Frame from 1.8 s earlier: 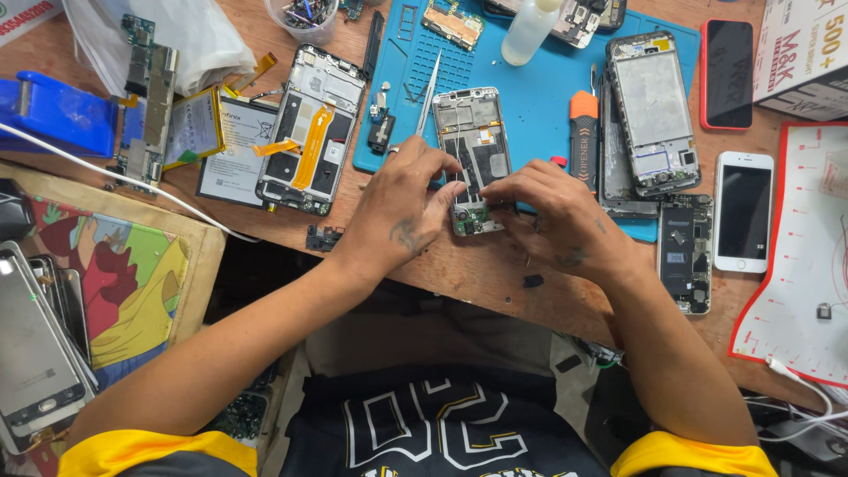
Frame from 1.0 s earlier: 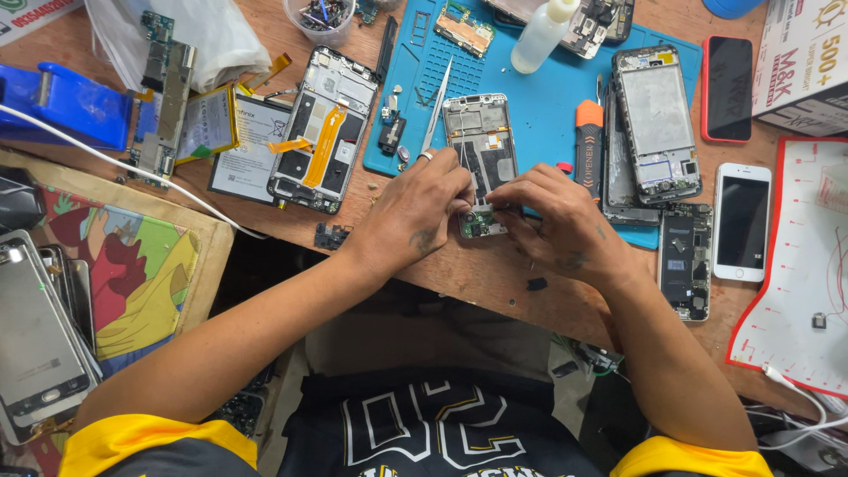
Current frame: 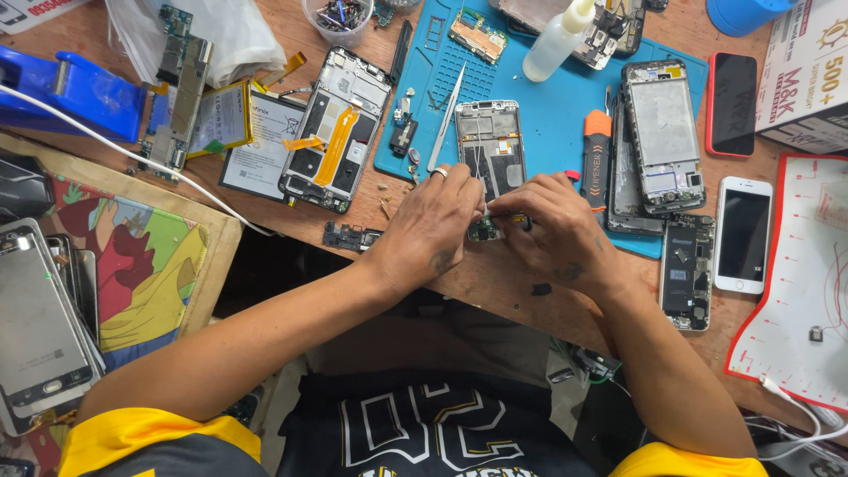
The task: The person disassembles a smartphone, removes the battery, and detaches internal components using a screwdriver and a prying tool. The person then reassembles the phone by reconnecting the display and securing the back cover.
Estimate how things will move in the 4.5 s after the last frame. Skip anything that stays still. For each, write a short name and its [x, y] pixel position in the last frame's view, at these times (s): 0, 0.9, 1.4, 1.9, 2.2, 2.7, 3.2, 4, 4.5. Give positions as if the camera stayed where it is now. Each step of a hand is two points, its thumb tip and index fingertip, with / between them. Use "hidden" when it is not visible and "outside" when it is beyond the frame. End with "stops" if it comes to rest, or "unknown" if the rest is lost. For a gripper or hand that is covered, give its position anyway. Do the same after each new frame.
left hand: [474, 213]/[473, 209] [492, 216]/[493, 200] [493, 250]/[503, 223] [496, 248]/[490, 203] [490, 239]/[476, 189] [486, 233]/[476, 190] [487, 232]/[476, 193] stops
right hand: [499, 225]/[491, 209] [577, 180]/[581, 172] outside unknown

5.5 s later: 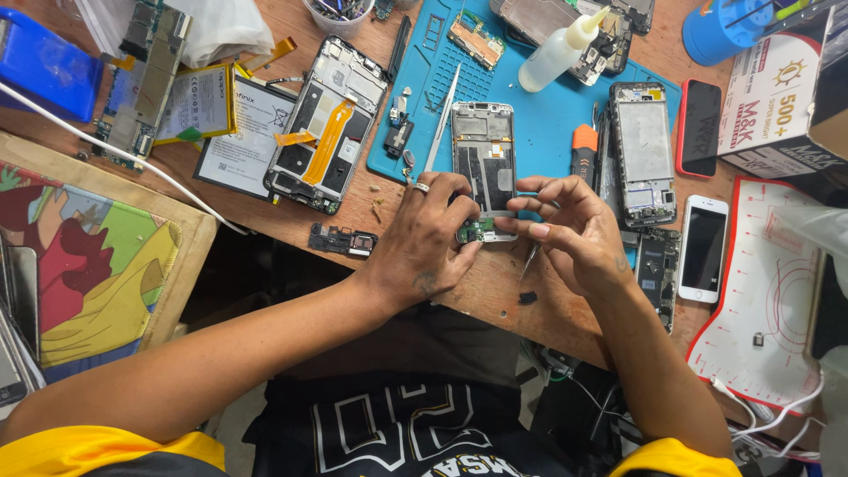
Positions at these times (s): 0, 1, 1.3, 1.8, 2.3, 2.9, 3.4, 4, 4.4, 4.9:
silver screwdriver with red cap: [533, 254] [538, 234] [539, 221] [535, 219] [529, 215] [529, 215] [548, 170] [561, 176] stops
orange and black prying tool: [583, 166] [583, 166] [583, 166] [583, 166] [583, 166] [583, 166] [583, 166] [583, 166] [595, 171] [624, 184]
right hand: [535, 229]/[544, 201] [545, 253]/[533, 230] [553, 231]/[547, 220] [550, 231]/[536, 214] [543, 220]/[533, 208] [539, 226]/[533, 211] [559, 196]/[556, 172] [564, 209]/[597, 167] [594, 203]/[616, 159] [589, 201]/[584, 186]

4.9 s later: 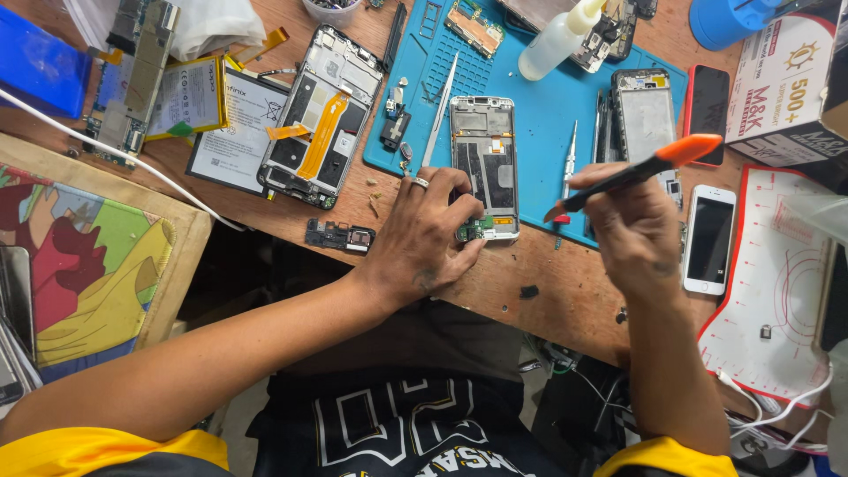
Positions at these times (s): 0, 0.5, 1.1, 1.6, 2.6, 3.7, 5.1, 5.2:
orange and black prying tool: [629, 176] [591, 216] [572, 220] [515, 235] [567, 197] [570, 274] [534, 289] [533, 291]
right hand: [593, 195]/[588, 179] [544, 219]/[558, 201] [524, 225]/[542, 209] [478, 247]/[489, 197] [528, 214]/[520, 195] [530, 272]/[525, 242] [503, 273]/[504, 239] [501, 276]/[498, 244]

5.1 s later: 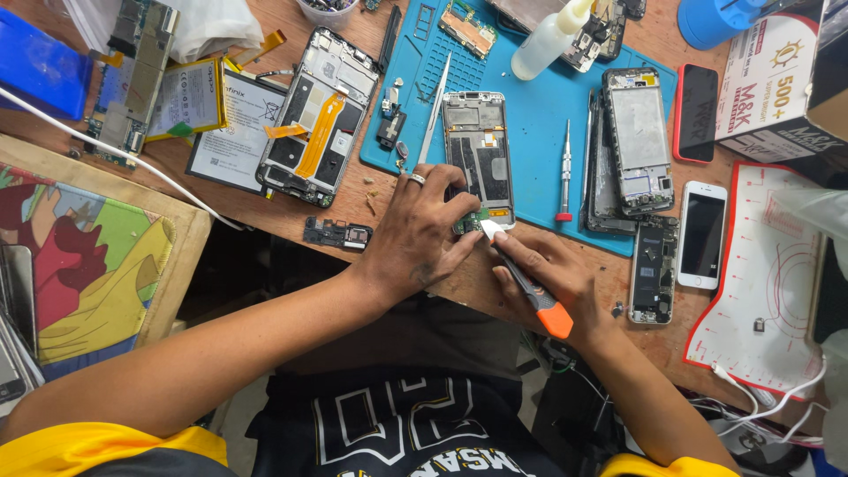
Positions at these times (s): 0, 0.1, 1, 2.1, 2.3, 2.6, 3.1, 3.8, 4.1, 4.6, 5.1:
orange and black prying tool: [527, 281] [527, 283] [528, 282] [523, 286] [528, 284] [558, 270] [543, 276] [532, 288] [533, 287] [563, 237] [565, 243]
right hand: [498, 269]/[499, 235] [497, 271]/[493, 240] [501, 276]/[493, 245] [513, 281]/[487, 253] [509, 275]/[491, 248] [509, 267]/[516, 231] [509, 256]/[510, 225] [500, 269]/[490, 225] [498, 267]/[496, 218] [525, 235]/[520, 203] [529, 236]/[536, 200]

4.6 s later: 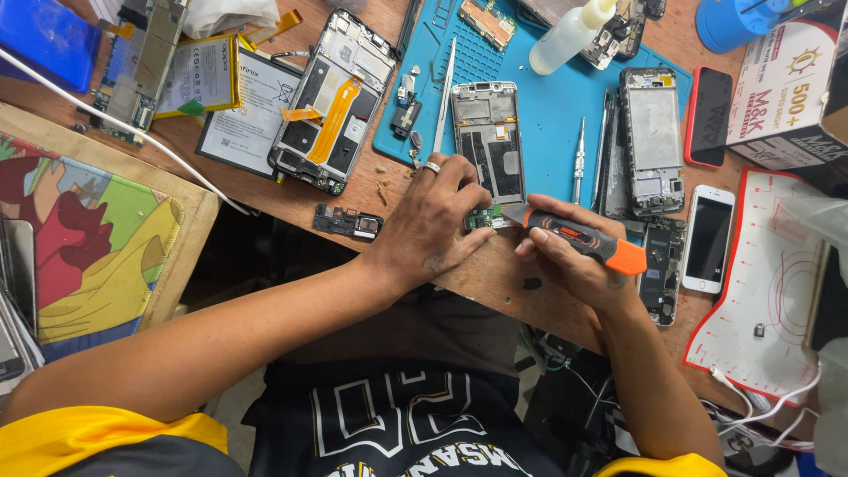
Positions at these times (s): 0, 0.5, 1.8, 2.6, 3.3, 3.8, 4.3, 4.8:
white-edged smartphone frame with display: [488, 154] [489, 156] [467, 146] [467, 146] [467, 146] [467, 146] [467, 146] [478, 153]
small green circuit board: [482, 216] [483, 216] [479, 174] [514, 174] [196, 410] hidden hidden hidden
orange and black prying tool: [575, 236] [578, 242] [558, 186] [541, 169] [528, 165] [519, 162] [531, 172] [544, 154]
left hand: [488, 236]/[481, 205] [491, 234]/[481, 206] [475, 167]/[483, 158] [504, 184]/[501, 177] [203, 412]/[191, 402] [130, 454]/[110, 442] [380, 327]/[388, 316] [470, 190]/[468, 176]
right hand: [537, 232]/[533, 199] [541, 234]/[549, 198] [576, 175]/[566, 150] [563, 169]/[550, 142] unknown

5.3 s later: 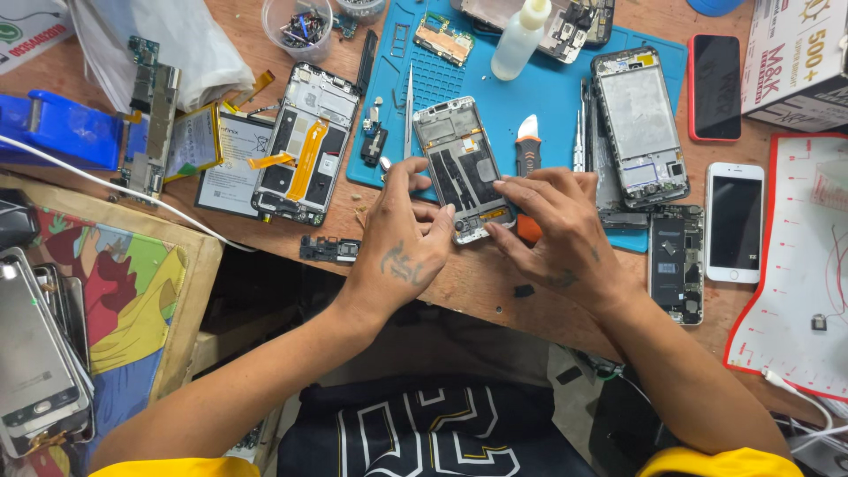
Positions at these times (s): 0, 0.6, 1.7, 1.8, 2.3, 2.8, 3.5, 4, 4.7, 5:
white-edged smartphone frame with display: [465, 170] [463, 169] [497, 217] [498, 220] [507, 229] [503, 218] [491, 206] [487, 222] [490, 231] [506, 220]
left hand: [452, 210]/[425, 164] [452, 201]/[420, 156] [485, 238]/[483, 185] [486, 242]/[485, 190] [492, 253]/[497, 207] [485, 247]/[484, 203] [487, 243]/[467, 164] [490, 252]/[464, 151] [502, 263]/[457, 140] [483, 224]/[456, 134]
right hand: [489, 231]/[499, 186] [487, 249]/[497, 193] [524, 212]/[534, 178] [527, 212]/[536, 189] [538, 207]/[543, 198] [532, 221]/[543, 217] [489, 257]/[510, 185] [481, 286]/[494, 198] [499, 278]/[484, 203] [534, 254]/[484, 198]

